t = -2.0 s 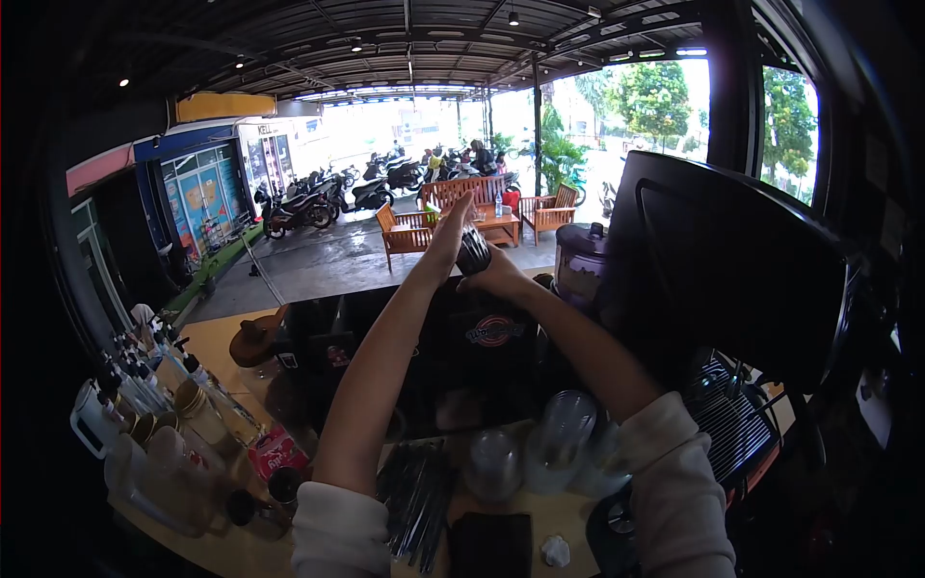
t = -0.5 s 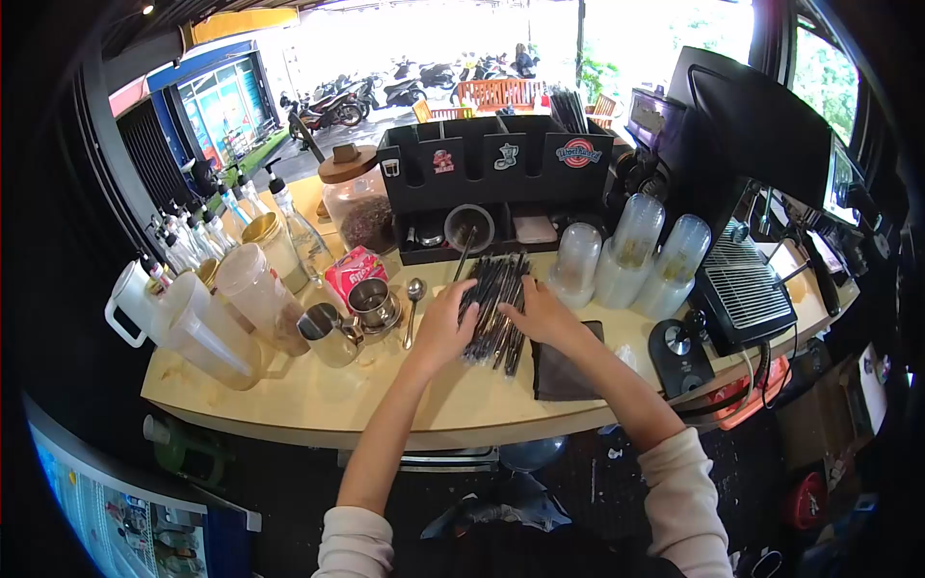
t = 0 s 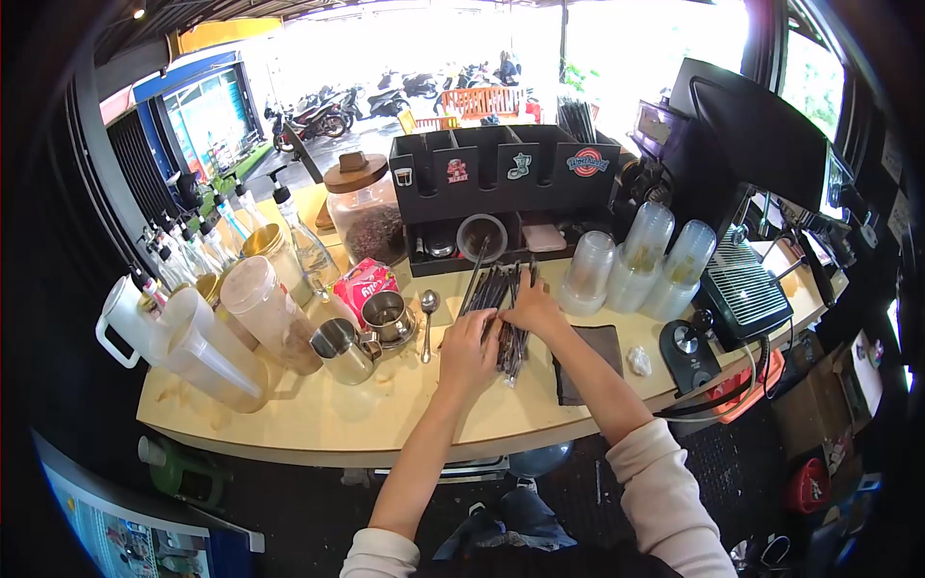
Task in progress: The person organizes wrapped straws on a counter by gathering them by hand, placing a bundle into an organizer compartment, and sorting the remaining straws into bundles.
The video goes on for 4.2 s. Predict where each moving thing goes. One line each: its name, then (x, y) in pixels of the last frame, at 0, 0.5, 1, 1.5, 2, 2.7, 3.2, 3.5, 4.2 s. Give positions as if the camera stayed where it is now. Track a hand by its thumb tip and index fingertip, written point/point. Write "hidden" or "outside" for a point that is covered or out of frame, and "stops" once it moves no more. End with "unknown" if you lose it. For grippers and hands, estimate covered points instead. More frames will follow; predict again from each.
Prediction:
bundle of wrapped black straws: (513, 321) (524, 319) (545, 306) (528, 285) (519, 298) (468, 278) (458, 280) (513, 268) (510, 273)
loose pile of wrapped black straws: (487, 301) (482, 301) (473, 311) (474, 312) (539, 257) stops
left hand: (495, 333)/(493, 313) (496, 335)/(494, 315) (483, 330)/(477, 311) (473, 321)/(470, 305) (543, 301)/(533, 278) (501, 304)/(505, 300) (496, 303)/(500, 301) (544, 302)/(547, 301) (539, 303)/(539, 293)
right hand: (502, 316)/(530, 268) (514, 308)/(538, 263) (529, 304)/(537, 286) (496, 290)/(508, 293) (498, 321)/(503, 303) (485, 348)/(487, 322) (504, 359)/(504, 329) (551, 272)/(548, 270) (545, 269)/(540, 271)

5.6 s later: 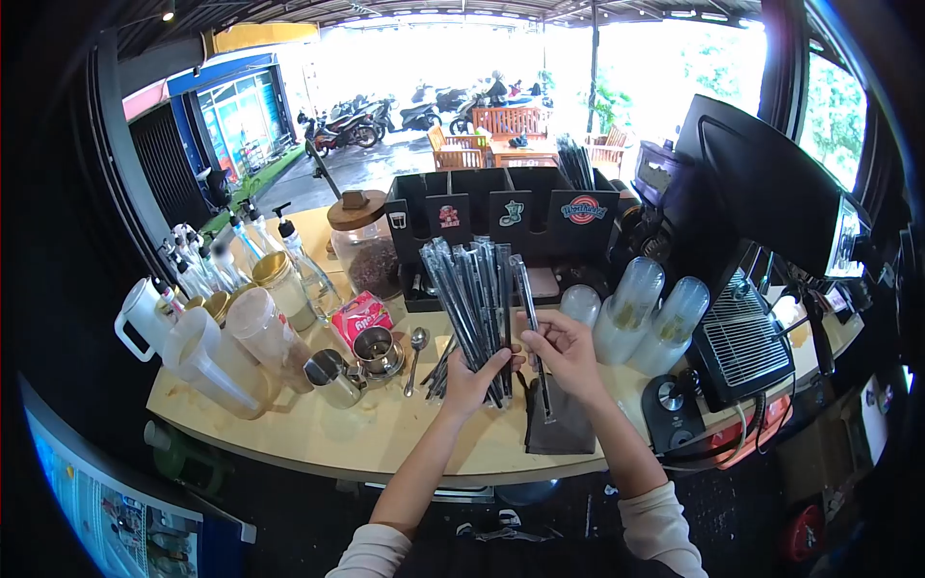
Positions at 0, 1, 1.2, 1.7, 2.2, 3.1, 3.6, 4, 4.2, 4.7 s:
bundle of wrapped black straws: (474, 315) (473, 323) (472, 324) (430, 314) (457, 310) (475, 328) (472, 325) (484, 327) (488, 326) (467, 322)
small bundle of wrapped black straws: (533, 331) (540, 312) (538, 314) (552, 302) (522, 362) (537, 322) (549, 316) stops
left hand: (503, 349)/(506, 340) (505, 369)/(509, 355) (506, 368)/(507, 353) (470, 338)/(479, 340) (482, 341)/(495, 338) (500, 366)/(511, 357) (499, 366)/(501, 352) (512, 369)/(509, 361) (511, 371)/(511, 358) (496, 360)/(503, 346)
right hand: (527, 338)/(521, 316) (500, 326)/(504, 321) (499, 323)/(508, 326) (532, 316)/(530, 305) (506, 377)/(499, 354) (499, 323)/(508, 318) (507, 320)/(527, 324) (507, 318)/(527, 321) (509, 317)/(528, 323) (513, 323)/(531, 332)

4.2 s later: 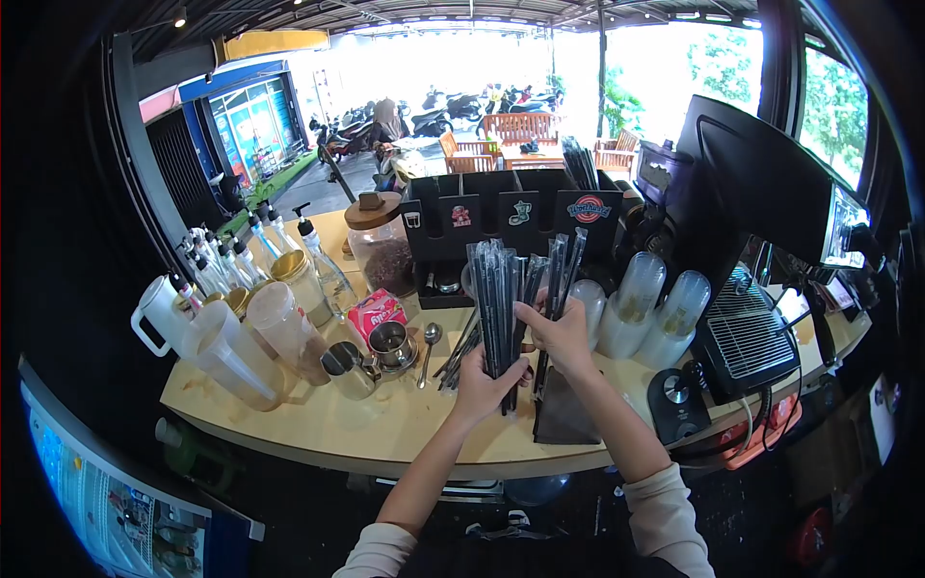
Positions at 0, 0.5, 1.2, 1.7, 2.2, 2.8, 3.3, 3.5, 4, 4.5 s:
bundle of wrapped black straws: (497, 315) (478, 311) (467, 303) (488, 301) (485, 306) (483, 308) (489, 309) (480, 309) (472, 308) (464, 298)
small bundle of wrapped black straws: (556, 303) (560, 304) (526, 339) (564, 315) (553, 305) (546, 305) (542, 305) (546, 304) (559, 302) (505, 372)
left hand: (519, 357)/(519, 346) (505, 346)/(512, 334) (485, 329)/(497, 335) (507, 335)/(513, 328) (506, 341)/(516, 333) (500, 337)/(510, 335) (507, 344)/(515, 333) (503, 343)/(515, 335) (494, 338)/(502, 331) (482, 321)/(494, 316)
right hand: (516, 305)/(534, 310) (520, 309)/(537, 318) (516, 338)/(512, 321) (530, 313)/(532, 304) (543, 280)/(539, 295) (516, 301)/(522, 306) (507, 305)/(515, 303) (515, 303)/(520, 305) (528, 294)/(525, 299) (511, 369)/(491, 350)

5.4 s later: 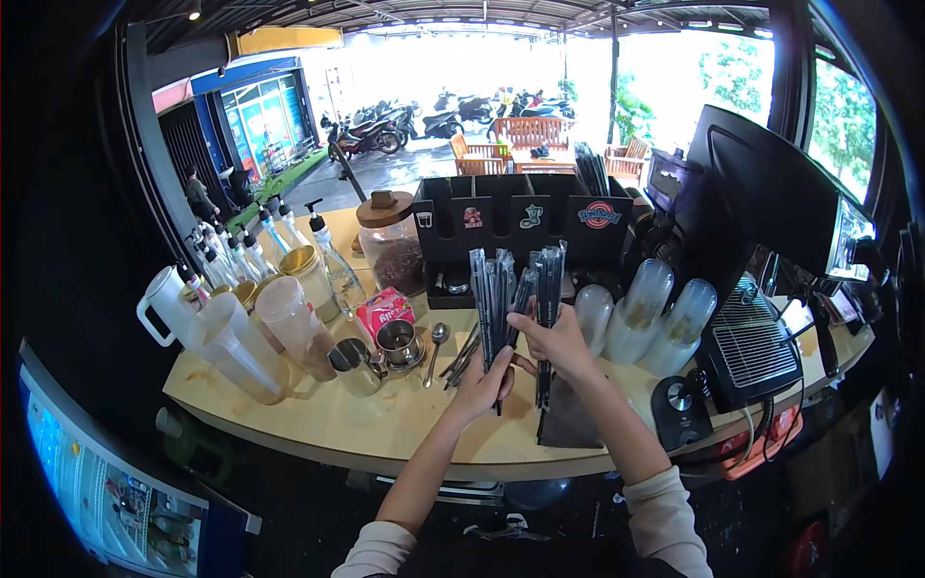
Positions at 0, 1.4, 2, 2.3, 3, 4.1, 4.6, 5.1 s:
bundle of wrapped black straws: (493, 318) (480, 328) (455, 318) (495, 302) (513, 327) (523, 324) (514, 322) (502, 303)
small bundle of wrapped black straws: (548, 315) (562, 312) (567, 304) (526, 375) (568, 315) (571, 320) (584, 323) (530, 377)
left hand: (504, 346)/(520, 354) (513, 350)/(539, 350) (475, 326)/(494, 325) (502, 318)/(521, 324) (529, 353)/(531, 369) (520, 350)/(535, 357) (515, 348)/(537, 349) (502, 322)/(528, 324)
right hand: (514, 317)/(523, 323) (531, 305)/(537, 314) (542, 307)/(545, 302) (519, 377)/(497, 355) (537, 305)/(540, 303) (535, 307)/(544, 304) (551, 308)/(558, 304) (522, 376)/(510, 353)

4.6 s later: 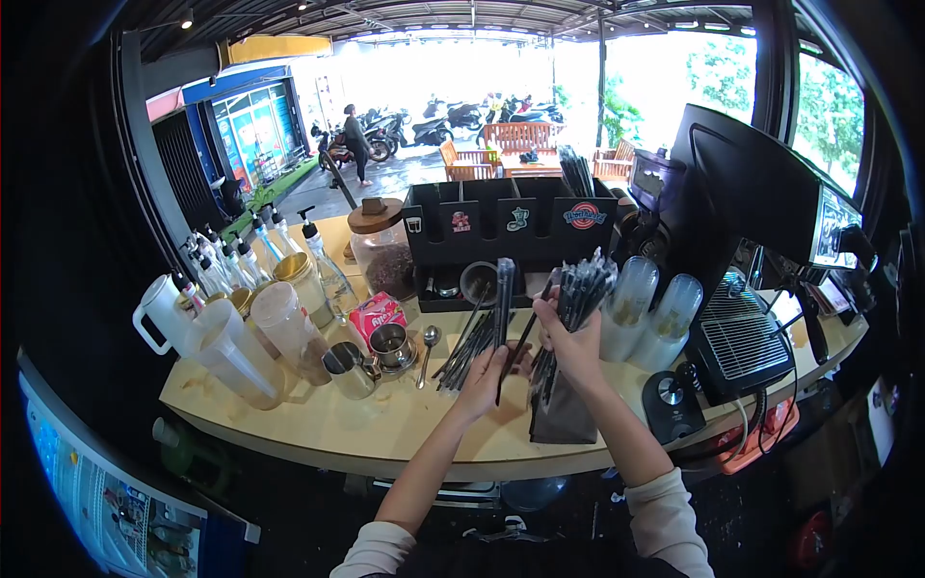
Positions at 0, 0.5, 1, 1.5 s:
bundle of wrapped black straws: (502, 321) (490, 303) (502, 309) (507, 339)
small bundle of wrapped black straws: (568, 318) (518, 372) (553, 324) (533, 308)
left hand: (503, 345)/(525, 346) (490, 321)/(516, 322) (505, 335)/(520, 347) (533, 370)/(517, 336)
right hand: (536, 304)/(542, 301) (510, 372)/(498, 349) (522, 313)/(530, 310) (504, 311)/(511, 316)

